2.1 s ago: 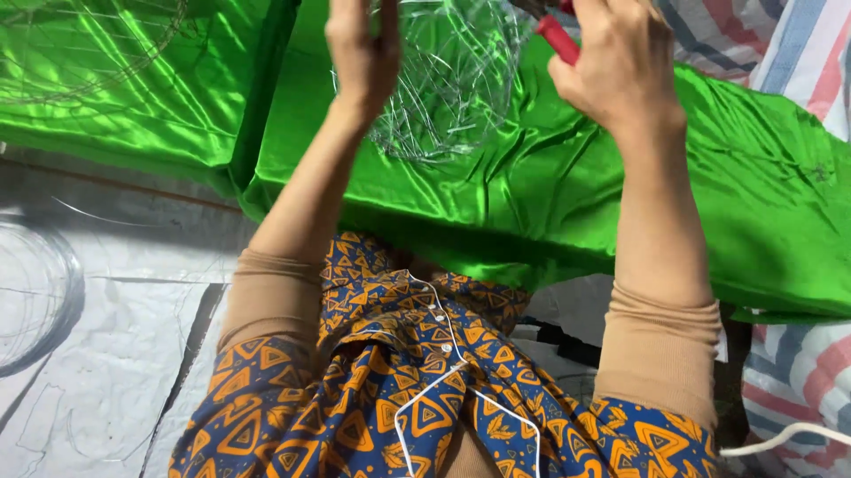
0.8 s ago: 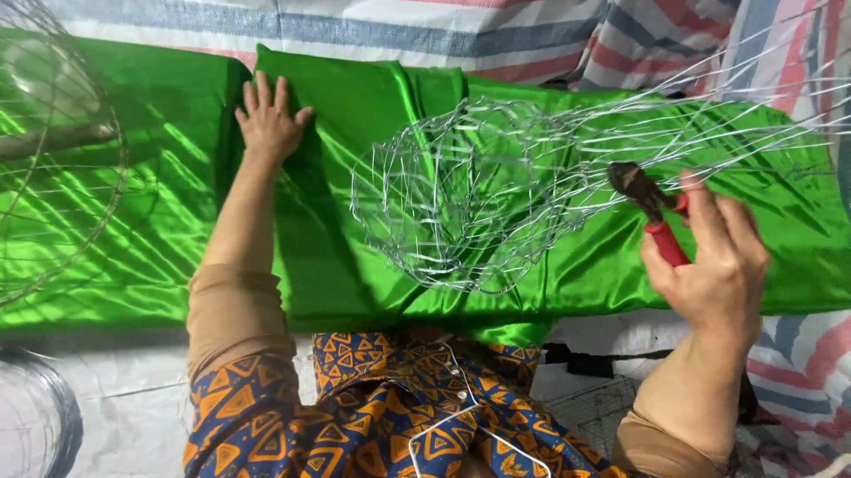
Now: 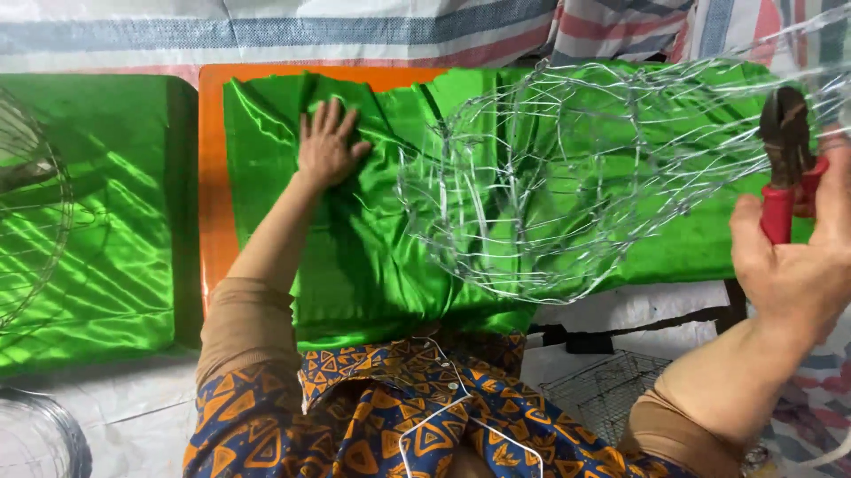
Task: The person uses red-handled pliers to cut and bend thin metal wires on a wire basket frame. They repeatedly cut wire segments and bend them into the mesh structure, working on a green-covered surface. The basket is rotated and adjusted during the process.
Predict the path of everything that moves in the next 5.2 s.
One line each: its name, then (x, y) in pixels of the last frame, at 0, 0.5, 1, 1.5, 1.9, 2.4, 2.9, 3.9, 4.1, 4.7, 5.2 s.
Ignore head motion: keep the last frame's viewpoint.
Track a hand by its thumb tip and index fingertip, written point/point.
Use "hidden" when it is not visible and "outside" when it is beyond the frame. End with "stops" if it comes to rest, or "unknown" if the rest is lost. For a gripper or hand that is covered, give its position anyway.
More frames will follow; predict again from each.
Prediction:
red-handled pliers: (790, 166) (806, 181) (709, 138) (565, 91) (443, 103) (408, 166) (429, 199) (425, 174) (427, 174) (434, 113) (414, 62)
small unfinished wire basket: (539, 183) (586, 191) (515, 183) (426, 170) (351, 172) (317, 192) (321, 178) (316, 192) (322, 186) (337, 165) (342, 144)
green satin cloth: (552, 189) (523, 196) (504, 190) (504, 178) (500, 184) stops
left hand: (365, 143)/(349, 106) (251, 137)/(218, 98) (225, 194)/(205, 157) (213, 158)/(180, 132) (300, 133)/(263, 74) (342, 131)/(334, 98) (354, 115)/(345, 98) (365, 135)/(368, 132) (367, 131)/(373, 131) (372, 82)/(380, 78) (357, 25)/(364, 54)
right hand: (753, 200)/(827, 136) (763, 199)/(799, 179) (679, 177)/(739, 116) (562, 109)/(584, 55) (460, 126)/(467, 71) (420, 198)/(408, 142) (435, 233)/(403, 196) (431, 224)/(416, 187) (428, 226)/(418, 184) (457, 140)/(460, 121) (455, 61)/(459, 29)

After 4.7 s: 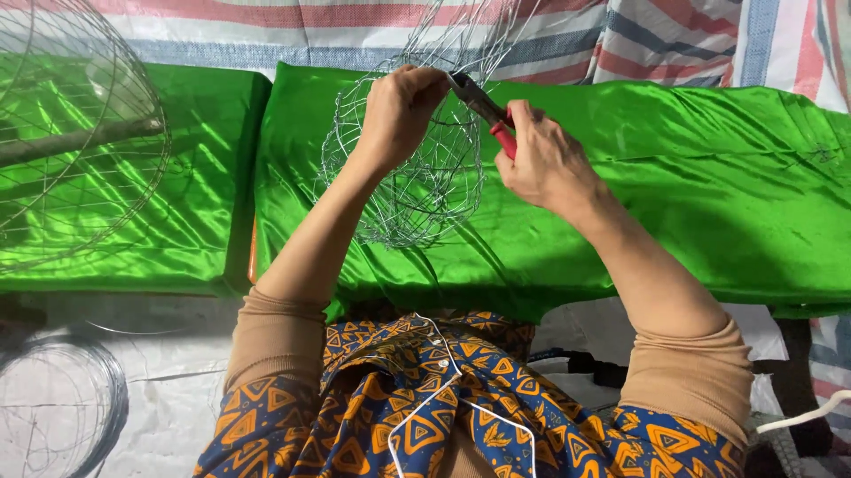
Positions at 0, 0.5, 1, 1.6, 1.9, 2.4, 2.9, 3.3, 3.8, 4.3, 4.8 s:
red-handled pliers: (492, 117) (479, 76) (474, 103) (474, 94) (475, 76) (472, 99) (482, 104) (472, 64) (492, 95) (482, 114) (482, 75)
small unfinished wire basket: (406, 154) (410, 140) (398, 132) (396, 134) (403, 135) (393, 132) (399, 133) (405, 135) (404, 138) (406, 141) (416, 140)
left hand: (444, 86)/(450, 84) (437, 42)/(438, 68) (424, 61)/(435, 63) (423, 64)/(433, 63) (425, 53)/(435, 57) (419, 59)/(429, 60) (423, 69)/(436, 66) (437, 59)/(439, 67) (434, 60)/(440, 58) (431, 66)/(440, 61) (439, 54)/(446, 54)
right hand: (509, 141)/(514, 124) (514, 78)/(519, 50) (470, 135)/(464, 121) (484, 128)/(484, 117) (484, 81)/(515, 52) (473, 131)/(468, 119) (480, 128)/(468, 121) (523, 70)/(533, 38) (495, 125)/(495, 118) (483, 141)/(470, 135) (504, 72)/(525, 25)

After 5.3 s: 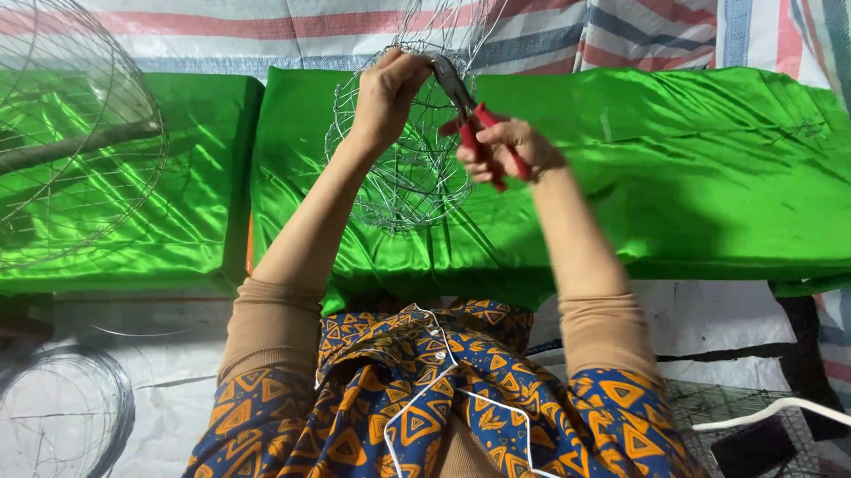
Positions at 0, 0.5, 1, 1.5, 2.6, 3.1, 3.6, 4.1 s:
red-handled pliers: (472, 117) (487, 92) (479, 81) (460, 126) (478, 114) (484, 96) (471, 67) (459, 128)
right hand: (479, 140)/(443, 133) (502, 114)/(509, 103) (497, 105)/(503, 94) (468, 145)/(427, 132) (482, 142)/(457, 128) (490, 125)/(496, 119) (502, 83)/(501, 14) (470, 148)/(422, 133)

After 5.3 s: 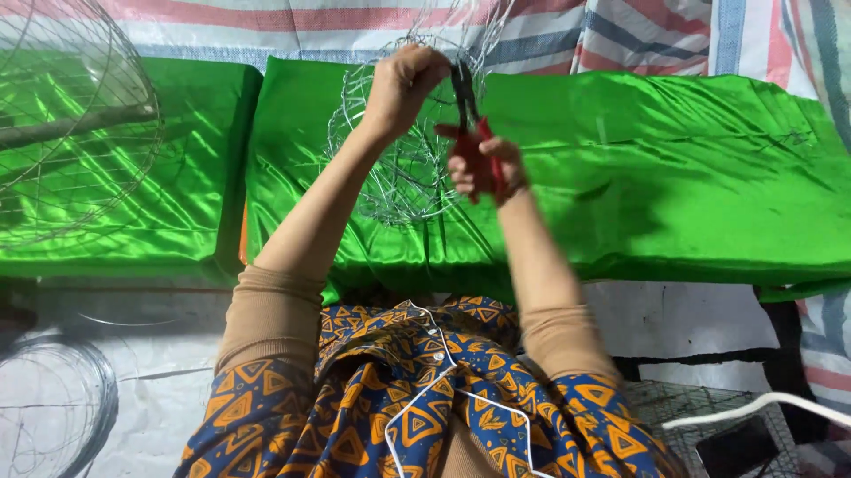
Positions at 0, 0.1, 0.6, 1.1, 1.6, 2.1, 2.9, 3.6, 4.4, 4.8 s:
red-handled pliers: (473, 129) (467, 131) (492, 68) (503, 97) (499, 101) (496, 69) (505, 98) (507, 88) (501, 76) (502, 72)
left hand: (442, 71)/(448, 71) (440, 75)/(445, 77) (442, 60)/(447, 54) (447, 59)/(452, 61) (443, 64)/(451, 64) (448, 61)/(453, 60) (444, 66)/(453, 62) (448, 64)/(450, 64) (451, 63)/(458, 60) (446, 55)/(450, 56)
right hand: (480, 147)/(434, 127) (477, 152)/(430, 131) (513, 78)/(519, 18) (502, 120)/(495, 114) (493, 124)/(494, 119) (530, 82)/(527, 28) (501, 127)/(504, 96) (503, 113)/(522, 104) (534, 87)/(529, 27) (513, 98)/(522, 60)

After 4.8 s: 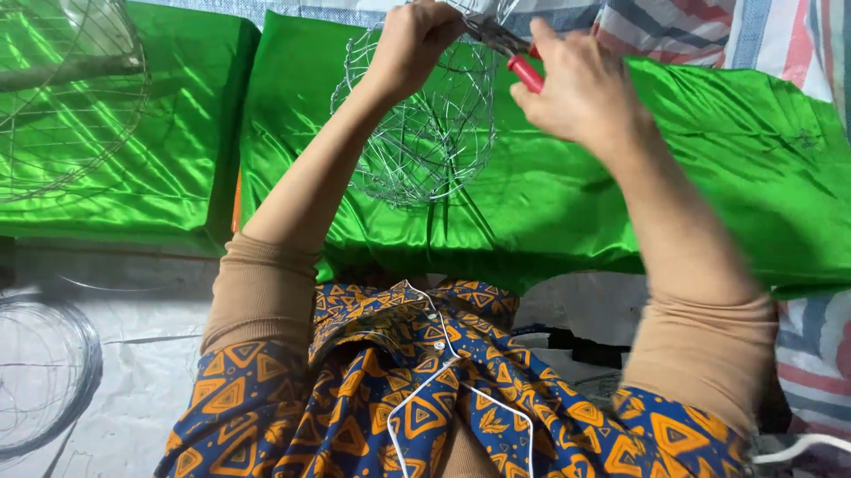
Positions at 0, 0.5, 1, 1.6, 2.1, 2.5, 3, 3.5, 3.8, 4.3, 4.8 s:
red-handled pliers: (516, 54) (479, 110) (505, 38) (479, 115) (513, 49) (523, 72) (477, 113) (475, 134) (475, 137) (473, 142) (469, 144)
small unfinished wire basket: (415, 109) (411, 113) (419, 114) (411, 111) (418, 113) (416, 113) (407, 115) (402, 123) (401, 124) (399, 128) (396, 129)
left hand: (459, 31)/(463, 31) (452, 47)/(463, 42) (467, 28)/(469, 31) (462, 45)/(468, 47) (464, 38)/(472, 33) (459, 38)/(467, 38) (458, 61)/(464, 45) (464, 436)/(486, 435) (451, 453)/(476, 453) outside outside
right hand: (525, 83)/(538, 42) (485, 121)/(446, 105) (546, 40)/outside (495, 124)/(442, 111) (546, 65)/outside (521, 102)/(529, 88) (488, 134)/(444, 117) (482, 149)/(441, 130) (482, 154)/(442, 133) (481, 163)/(440, 139) (477, 165)/(436, 141)

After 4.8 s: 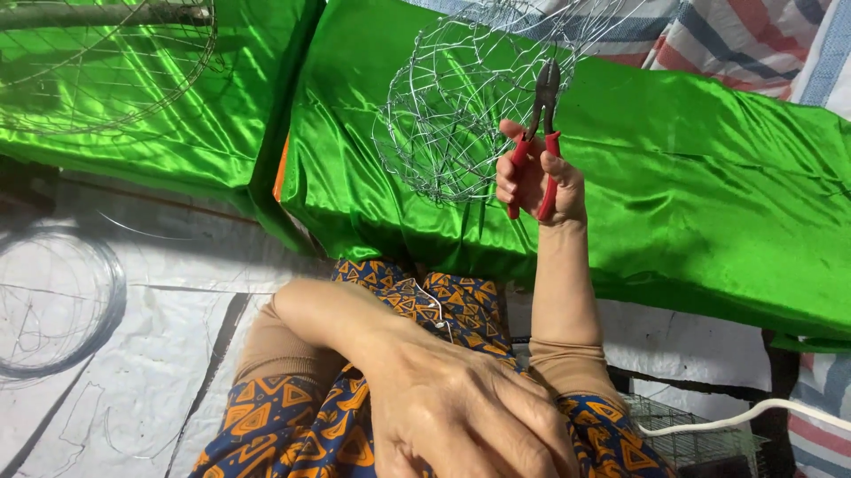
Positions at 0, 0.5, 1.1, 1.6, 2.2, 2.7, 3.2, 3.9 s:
red-handled pliers: (540, 135) (549, 146) (573, 149) (630, 140) (668, 114) (598, 131) (679, 96) (584, 141)
small unfinished wire basket: (465, 106) (475, 103) (483, 107) (490, 115) (504, 106) (493, 113) (508, 106) (489, 106)
left hand: outside (537, 82)/(539, 56) (554, 76)/(542, 80) (571, 75)/(579, 69) (590, 50)/(609, 42) (569, 63)/(570, 65) (603, 64)/(607, 59) (558, 72)/(566, 68)
right hand: (544, 159)/(503, 125) (552, 167)/(511, 131) (572, 174)/(537, 135) (612, 163)/(638, 131) (644, 138)/(669, 131) (601, 155)/(562, 122) (694, 112)/(755, 63) (598, 156)/(546, 127)

